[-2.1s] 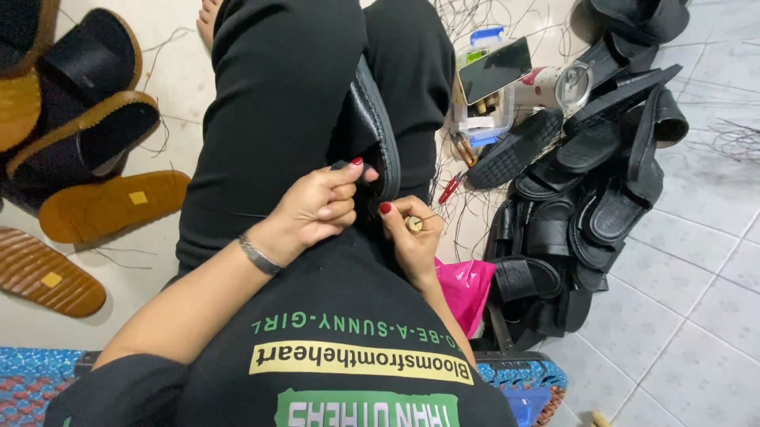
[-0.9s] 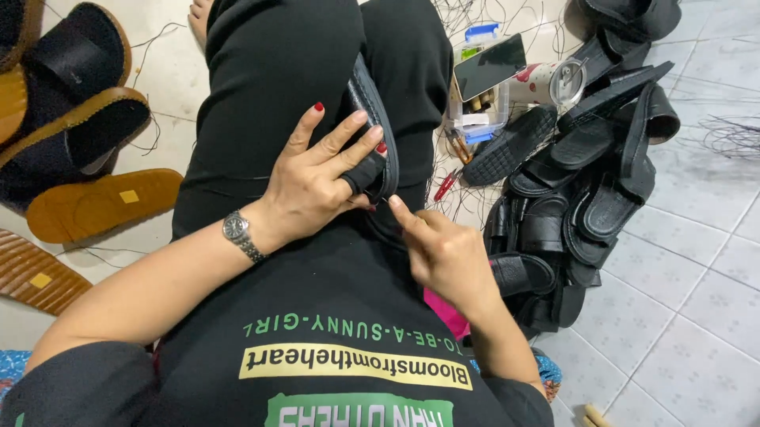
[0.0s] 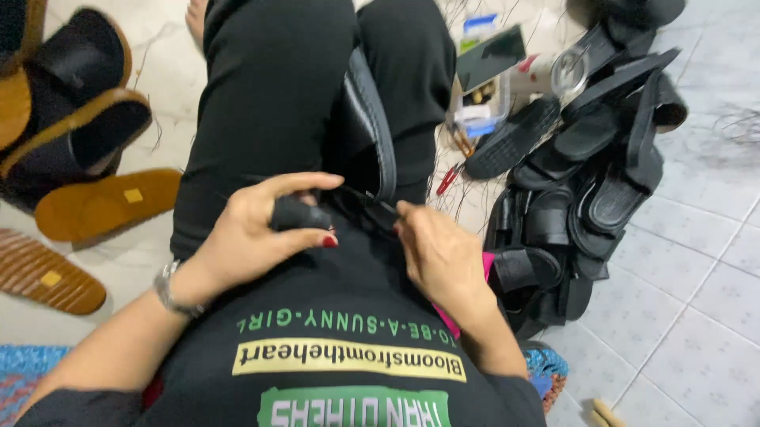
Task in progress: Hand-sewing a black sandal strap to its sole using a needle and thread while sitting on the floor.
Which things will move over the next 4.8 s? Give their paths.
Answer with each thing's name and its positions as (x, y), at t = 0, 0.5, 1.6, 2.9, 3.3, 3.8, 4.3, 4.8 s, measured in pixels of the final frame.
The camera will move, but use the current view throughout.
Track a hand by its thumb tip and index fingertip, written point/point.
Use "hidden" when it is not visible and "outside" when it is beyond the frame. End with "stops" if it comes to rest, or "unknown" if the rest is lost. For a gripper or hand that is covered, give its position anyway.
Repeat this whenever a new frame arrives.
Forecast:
wooden-handled sewing awl: (404, 217) (409, 227) (446, 230) (407, 223) (417, 269) (422, 227) (414, 229) (395, 219)
thin black thread: (350, 196) (369, 209) (387, 223) (366, 204) (329, 201) (360, 214) (374, 216) (361, 209)
left hand: (333, 229)/(334, 204) (355, 217)/(364, 209) (363, 208)/(360, 202) (357, 165)/(335, 182) (223, 159)/(234, 170) (369, 231)/(354, 168) (377, 215)/(334, 196) (375, 214)/(330, 190)
right hand: (400, 233)/(395, 216) (417, 244)/(395, 220) (419, 235)/(419, 235) (376, 205)/(376, 218) (402, 274)/(376, 252) (425, 243)/(389, 204) (409, 238)/(394, 202) (388, 234)/(381, 206)

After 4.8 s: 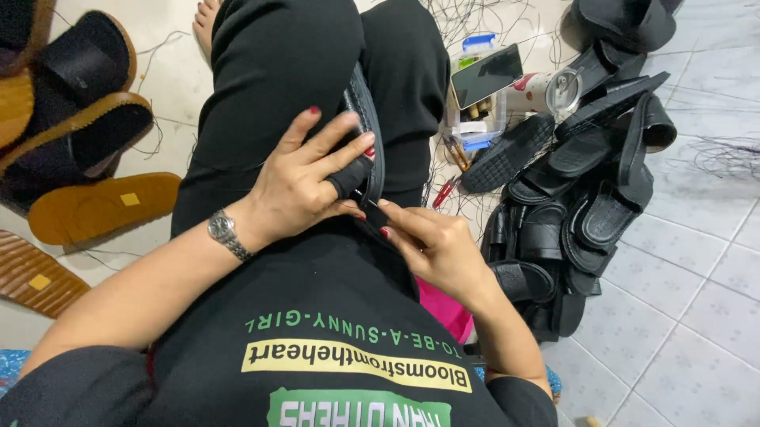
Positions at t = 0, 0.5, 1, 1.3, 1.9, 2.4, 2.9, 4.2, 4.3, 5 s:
black slide sandal: (365, 134) (364, 136) (363, 137) (363, 141) (359, 142) (359, 142) (359, 96) (365, 102) stops
wooden-handled sewing awl: (394, 217) (396, 229) (447, 265) (432, 258) (406, 259) (597, 217) (394, 181) (420, 224) (421, 225) (400, 219)
thin black thread: (361, 206) (361, 217) (391, 230) (378, 233) (352, 234) (305, 191) (242, 177) (340, 199) (351, 209) (361, 207)
left hand: (375, 211)/(331, 187) (348, 223)/(356, 209) (350, 218)/(361, 191) (358, 215)/(367, 181) (340, 249)/(340, 239) (148, 127)/(123, 119) (355, 211)/(319, 218) (342, 221)/(318, 117) (370, 222)/(341, 176) (372, 211)/(329, 193)
right hand: (387, 232)/(381, 203) (395, 240)/(388, 223) (435, 281)/(423, 238) (390, 260)/(396, 253) (376, 250)/(366, 234) (573, 199)/(609, 182) (371, 167)/(382, 126) (413, 237)/(389, 204) (415, 238)/(389, 203) (399, 225)/(381, 204)

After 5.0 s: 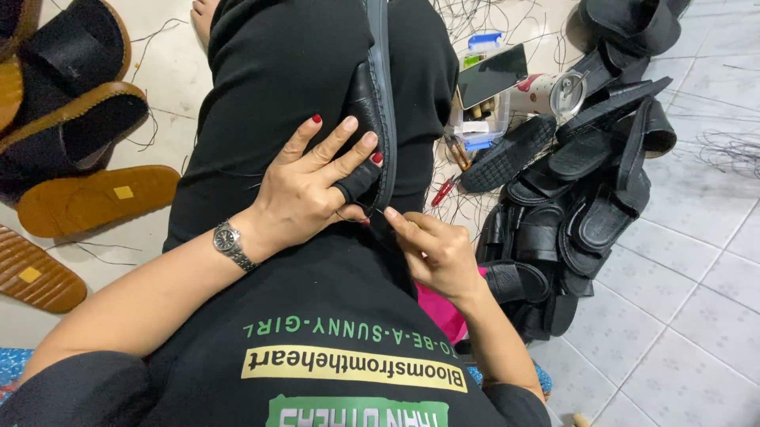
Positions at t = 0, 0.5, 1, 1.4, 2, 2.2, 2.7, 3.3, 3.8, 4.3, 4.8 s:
wooden-handled sewing awl: (406, 227) (392, 219) (394, 225) (394, 226) (393, 223) (391, 223) (444, 270) (445, 243) (443, 239) (628, 267) (411, 245)
thin black thread: (366, 213) (355, 217) (371, 220) (303, 204) (354, 207) (366, 216) (393, 233) (390, 225) (384, 227) (327, 195) (372, 221)
left hand: (379, 219)/(333, 197) (376, 225)/(339, 184) (346, 226)/(357, 246) (228, 160)/(223, 154) (340, 237)/(356, 230) (354, 225)/(359, 215) (369, 217)/(375, 193) (378, 218)/(376, 187) (362, 210)/(355, 207) (123, 91)/(82, 100) (359, 195)/(331, 206)
right hand: (404, 232)/(388, 211) (388, 227)/(384, 207) (395, 235)/(390, 220) (394, 233)/(394, 223) (393, 233)/(393, 219) (397, 231)/(389, 220) (411, 264)/(412, 252) (414, 241)/(414, 244) (412, 243)/(404, 238) (620, 240)/(632, 240) (380, 225)/(378, 232)

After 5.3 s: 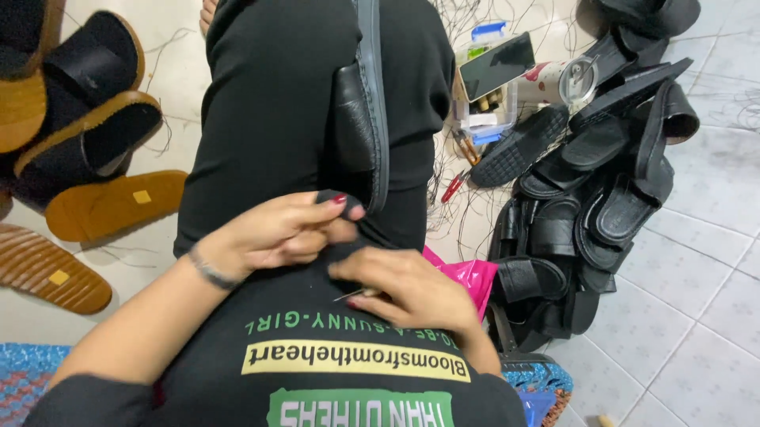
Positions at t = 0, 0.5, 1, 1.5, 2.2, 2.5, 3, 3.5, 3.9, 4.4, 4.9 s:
black slide sandal: (365, 107) (365, 107) (363, 105) (364, 103) (358, 118) (358, 118) (382, 115) (357, 111) (360, 108) (370, 120) (355, 112)
wooden-handled sewing awl: (368, 292) (419, 223) (401, 219) (399, 215) (386, 228) (383, 223) (444, 248) (439, 269) (426, 245) (446, 235) (431, 276)
thin black thread: (356, 228) (334, 202) (358, 209) (240, 181) (352, 223) (348, 222) (374, 223) (389, 234) (370, 227) (398, 233) (363, 230)
left hand: (329, 201)/(348, 213) (335, 223)/(294, 113) (373, 206)/(325, 200) (371, 214)/(319, 196) (331, 256)/(338, 240) (336, 221)/(339, 210) (353, 236)/(362, 201) (357, 231)/(340, 200) (358, 219)/(359, 193) (372, 217)/(370, 206) (310, 202)/(271, 225)
right hand: (357, 286)/(342, 269) (414, 233)/(385, 203) (403, 232)/(378, 199) (398, 226)/(385, 203) (391, 241)/(383, 220) (387, 233)/(382, 221) (437, 269)/(413, 228) (412, 275)/(412, 232) (385, 258)/(393, 255) (420, 239)/(421, 242) (437, 237)/(438, 231)

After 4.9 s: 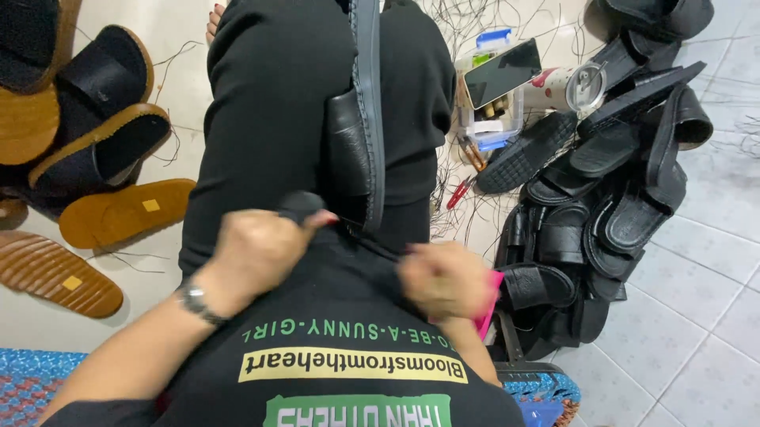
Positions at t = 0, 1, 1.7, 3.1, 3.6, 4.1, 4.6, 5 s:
wooden-handled sewing awl: (437, 285) (406, 234) (420, 234) (385, 217) (390, 225) (478, 264) (448, 255) (532, 247)
thin black thread: (368, 238) (361, 220) (306, 209) (224, 217) (359, 223) (407, 233) (394, 235) (432, 239)
left hand: (315, 210)/(277, 233) (350, 187)/(321, 209) (166, 155)/(116, 138) (369, 223)/(348, 184) (338, 245)/(349, 237) (349, 236)/(344, 223) (371, 221)/(369, 204) (383, 245)/(335, 236)
right hand: (443, 245)/(444, 239) (373, 220)/(375, 230) (415, 243)/(388, 217) (389, 231)/(376, 215) (396, 232)/(388, 222) (472, 281)/(452, 236) (410, 258)/(415, 259) (505, 242)/(513, 240)

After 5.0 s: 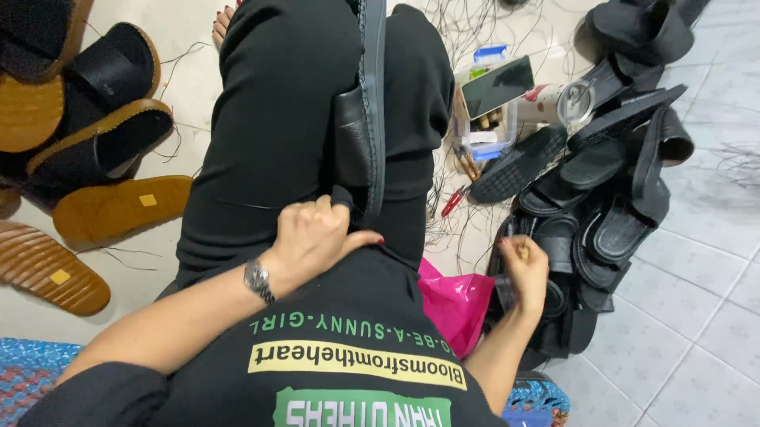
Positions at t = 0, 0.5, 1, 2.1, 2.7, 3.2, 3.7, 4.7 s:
black slide sandal: (362, 116) (352, 158) (353, 151) (344, 145) (350, 151) stops
wooden-handled sewing awl: (522, 251) (371, 253) (357, 246) (338, 231) (354, 230) (355, 228) (355, 235) (388, 238)
thin black thread: (427, 237) (339, 240) hidden hidden (319, 230) (295, 221) (316, 230) (342, 237)
left hand: (381, 239)/(334, 229) (337, 244)/(299, 258) (332, 239)/(297, 254) (327, 236)/(297, 249) (302, 238)/(289, 240) (270, 215)/(289, 205) (311, 236)/(311, 221) (324, 233)/(304, 188)
right hand: (497, 246)/(505, 245) (374, 256)/(353, 231) (355, 244)/(340, 213) (336, 228)/(314, 191) (351, 236)/(336, 194) (351, 237)/(351, 195) (345, 240)/(342, 215) (351, 240)/(354, 240)

